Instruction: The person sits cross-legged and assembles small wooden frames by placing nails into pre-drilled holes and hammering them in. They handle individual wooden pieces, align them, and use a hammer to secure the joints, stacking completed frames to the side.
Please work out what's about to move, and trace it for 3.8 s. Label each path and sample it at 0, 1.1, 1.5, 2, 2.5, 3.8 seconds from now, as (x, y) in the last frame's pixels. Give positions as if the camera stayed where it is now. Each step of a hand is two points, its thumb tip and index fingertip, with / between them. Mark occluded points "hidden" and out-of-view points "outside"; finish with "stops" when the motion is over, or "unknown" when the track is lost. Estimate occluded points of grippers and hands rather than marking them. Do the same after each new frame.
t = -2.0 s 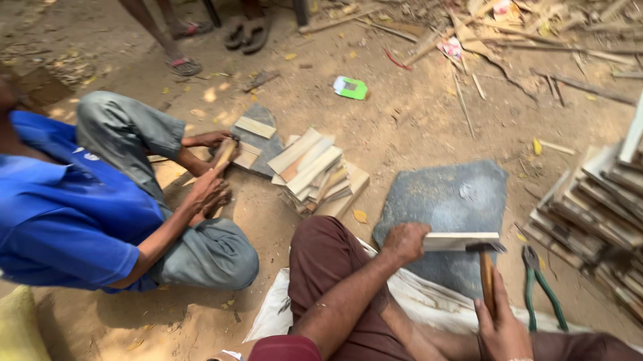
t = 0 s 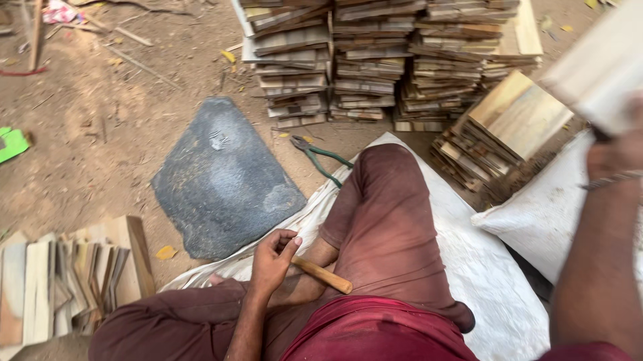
wooden-handled hammer: (315, 271) (291, 263) stops
left hand: (299, 239)/(298, 236) (272, 262)/(264, 256) (216, 292)/(201, 276) (177, 309)/(167, 295) outside (85, 277)/outside

